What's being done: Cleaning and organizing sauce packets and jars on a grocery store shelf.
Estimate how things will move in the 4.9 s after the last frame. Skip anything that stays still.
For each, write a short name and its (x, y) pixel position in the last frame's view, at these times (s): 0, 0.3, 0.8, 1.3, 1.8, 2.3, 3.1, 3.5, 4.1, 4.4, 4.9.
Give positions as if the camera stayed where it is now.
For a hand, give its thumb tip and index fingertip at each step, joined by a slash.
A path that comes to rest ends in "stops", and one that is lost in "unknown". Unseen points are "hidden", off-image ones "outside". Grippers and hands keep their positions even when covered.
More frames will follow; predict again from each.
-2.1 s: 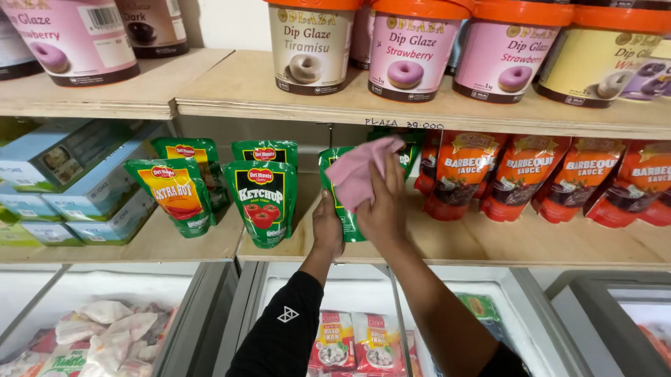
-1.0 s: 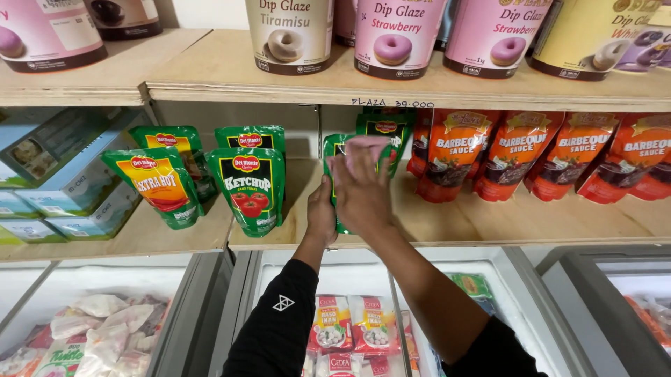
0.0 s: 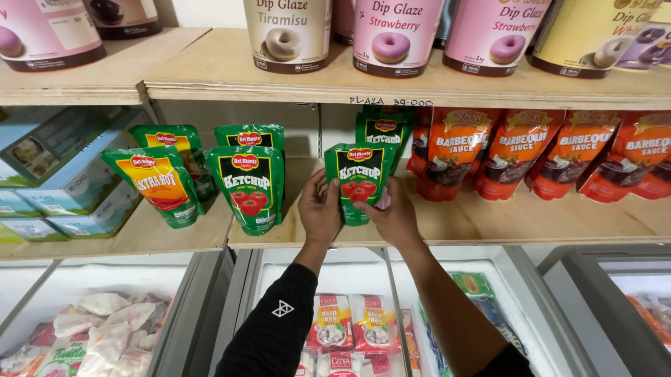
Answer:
pink cloth: (384, 199) (383, 201) (343, 184) (317, 174) hidden hidden (388, 183) (408, 166) (367, 135) (383, 166) (357, 159)
green ketchup pouch: (359, 182) (359, 180) (321, 152) (291, 141) (273, 131) (267, 127) (278, 127) stops
green ketchup pouch: (385, 134) (385, 134) (385, 134) (385, 134) (385, 134) (385, 134) (391, 140) (385, 157) (392, 150) (379, 161) (385, 146)
left hand: (336, 181)/(331, 168) (338, 182)/(333, 184) (335, 189)/(328, 191) (322, 183)/(304, 175) (325, 186)/(304, 174) (325, 185)/(308, 175) (379, 174)/(347, 147) (371, 171)/(361, 163) (373, 186)/(364, 157) (378, 191)/(370, 167) (368, 193)/(365, 178)
right hand: (355, 203)/(376, 178) (357, 206)/(376, 182) (336, 183)/(344, 169) (309, 177)/(304, 168) (310, 166)/(306, 173) (306, 174)/(297, 173) (396, 169)/(392, 166) (425, 159)/(425, 162) (360, 168)/(373, 151) (402, 143)/(407, 141) (374, 171)/(378, 168)

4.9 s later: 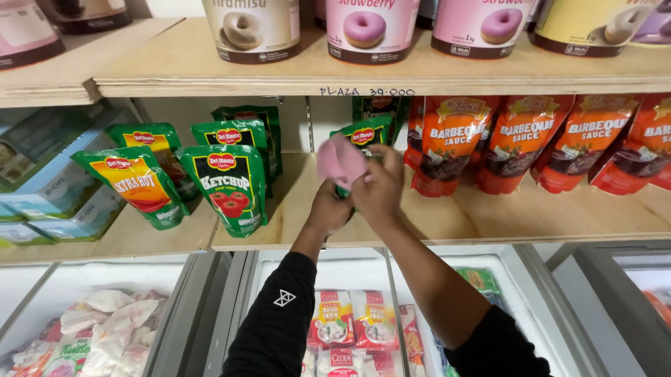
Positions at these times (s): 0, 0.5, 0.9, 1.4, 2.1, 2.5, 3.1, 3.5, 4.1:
pink cloth: (341, 161) (351, 185) (356, 153) (332, 190) (359, 132) (347, 145) (349, 219) (342, 215) (368, 210)
green ketchup pouch: (364, 149) (362, 186) (355, 191) (347, 178) (342, 193) (340, 193) (315, 189) (306, 189) (303, 189)
left hand: (357, 196)/(354, 180) (342, 187)/(349, 177) (332, 181)/(348, 177) (330, 190)/(338, 182) (316, 188)/(331, 184) (315, 186)/(332, 184) (292, 185)/(291, 176) (314, 221)/(279, 193) (353, 233)/(353, 212)
right hand: (359, 173)/(363, 170) (373, 194)/(365, 186) (356, 192)/(353, 169) (338, 218)/(320, 201) (348, 173)/(344, 148) (352, 195)/(344, 174) (329, 221)/(340, 205) (323, 219)/(335, 199) (369, 214)/(367, 192)

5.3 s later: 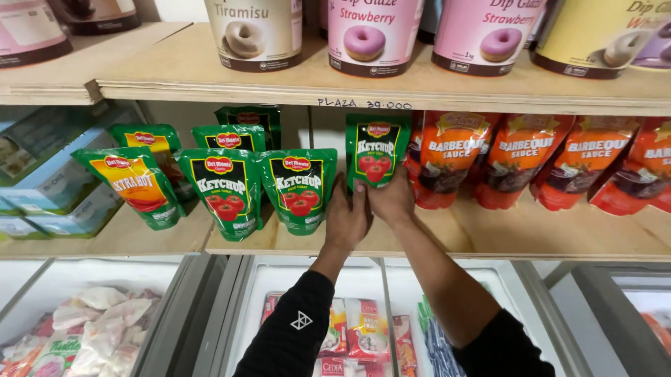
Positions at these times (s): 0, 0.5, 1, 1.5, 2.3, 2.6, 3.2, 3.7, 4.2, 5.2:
pink cloth: hidden (383, 141) (353, 181) (366, 173) (364, 166) (346, 190) (386, 148) (373, 155) (373, 138) (381, 146)
green ketchup pouch: (375, 152) (367, 185) (373, 169) (372, 171) (374, 184) (372, 172) (361, 178) (360, 180) (356, 178) (363, 179)
left hand: (359, 188)/(346, 174) (358, 186)/(351, 181) (360, 198)/(350, 179) (357, 192)/(348, 178) (356, 199)/(348, 180) stops
right hand: (358, 181)/(390, 166) (393, 157)/(394, 129) (365, 208)/(359, 188) (368, 204)/(371, 178) (365, 187)/(373, 155) (357, 190)/(357, 178) (381, 161)/(391, 164) (360, 166)/(368, 154) (377, 159)/(377, 130) (380, 170)/(373, 146)

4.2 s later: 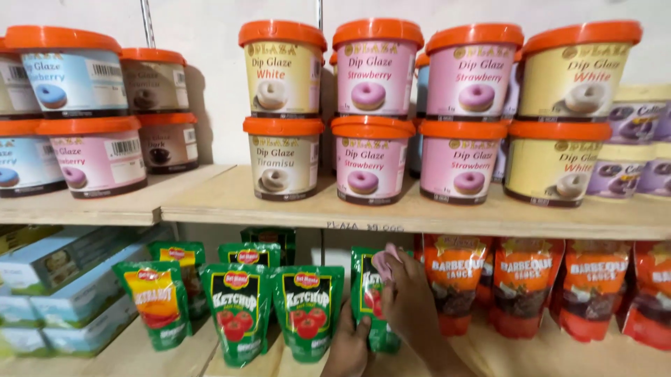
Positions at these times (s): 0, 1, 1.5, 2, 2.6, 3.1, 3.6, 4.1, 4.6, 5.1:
pink cloth: (386, 261) (394, 268) (404, 311) (423, 313) (392, 283) (379, 297) (397, 325) (403, 328) (396, 316) (384, 336)
green ketchup pouch: (372, 297) (379, 298) (389, 298) (385, 305) (380, 314) (387, 312) (392, 310) (392, 310) (387, 298) (385, 302)
left hand: (368, 315)/(358, 296) (369, 317)/(362, 296) (366, 308)/(382, 307) (393, 331)/(364, 294) (401, 348)/(376, 301) (408, 360)/(393, 314) (404, 352)/(396, 317) (388, 332)/(383, 312) (371, 324)/(372, 305) (392, 330)/(366, 321)
right hand: (390, 279)/(388, 254) (394, 290)/(387, 268) (382, 330)/(404, 301) (405, 312)/(418, 301) (397, 307)/(390, 293) (390, 314)/(376, 294) (405, 319)/(404, 309) (401, 326)/(405, 314) (377, 325)/(402, 310) (409, 329)/(403, 316)

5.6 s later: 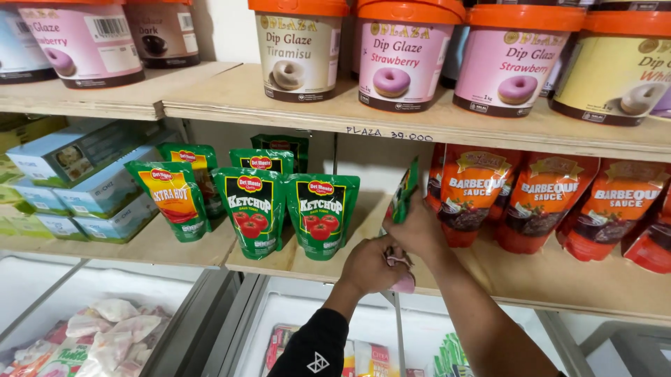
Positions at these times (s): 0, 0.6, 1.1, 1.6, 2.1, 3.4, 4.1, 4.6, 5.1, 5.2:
pink cloth: (402, 274) (404, 277) (401, 284) (406, 269) (425, 260) (484, 256) (462, 179) (444, 197) (430, 204) (407, 244)
green ketchup pouch: (402, 199) (366, 196) (329, 173) (335, 172) stops
orange barbecue sauce pouch: (470, 195) (470, 195) (470, 195) (470, 195) (470, 195) (452, 198) (449, 205) (448, 201) (439, 206) (433, 209)
left hand: (403, 267)/(396, 259) (404, 268)/(400, 262) (403, 272)/(398, 268) (385, 230)/(394, 233) (395, 241)/(401, 244) (447, 236)/(428, 207) (452, 249)/(435, 218) (449, 247)/(433, 214) (438, 249)/(421, 208) (418, 244)/(423, 230)
right hand: (385, 220)/(411, 188) (371, 223)/(368, 207) (338, 215)/(331, 205) (382, 250)/(381, 225) (446, 246)/(438, 237) (493, 250)/(499, 218) (460, 206)/(457, 179) (447, 203)/(434, 184) (434, 218)/(437, 197) (422, 247)/(421, 230)

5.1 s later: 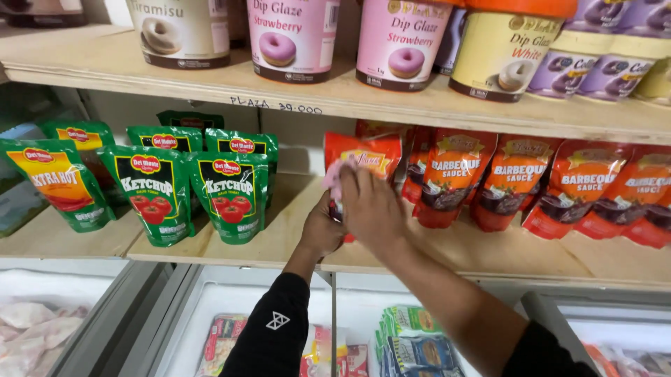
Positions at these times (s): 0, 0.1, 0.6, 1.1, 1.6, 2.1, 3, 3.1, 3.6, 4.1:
pink cloth: (339, 176) (317, 216) (400, 135) (347, 208) (321, 219) (403, 152) (347, 167) (343, 176) (322, 219) (334, 207)
orange barbecue sauce pouch: (361, 181) (358, 184) (361, 181) (368, 186) (360, 195) (364, 179) (367, 177) (366, 182) (357, 171) (361, 177)
left hand: (360, 222)/(346, 183) (344, 219)/(349, 205) (363, 219)/(356, 192) (362, 225)/(359, 198) (365, 216)/(361, 199) (369, 217)/(365, 198) (364, 222)/(359, 203) (325, 197)/(354, 186) (358, 220)/(353, 193) (355, 210)/(344, 177)
right hand: (343, 190)/(345, 169) (332, 219)/(331, 202) (405, 146)/(404, 133) (348, 221)/(350, 204) (319, 233)/(325, 222) (404, 144)/(416, 141) (347, 184)/(346, 148) (329, 252)/(312, 225) (327, 231)/(314, 202) (340, 215)/(335, 182)

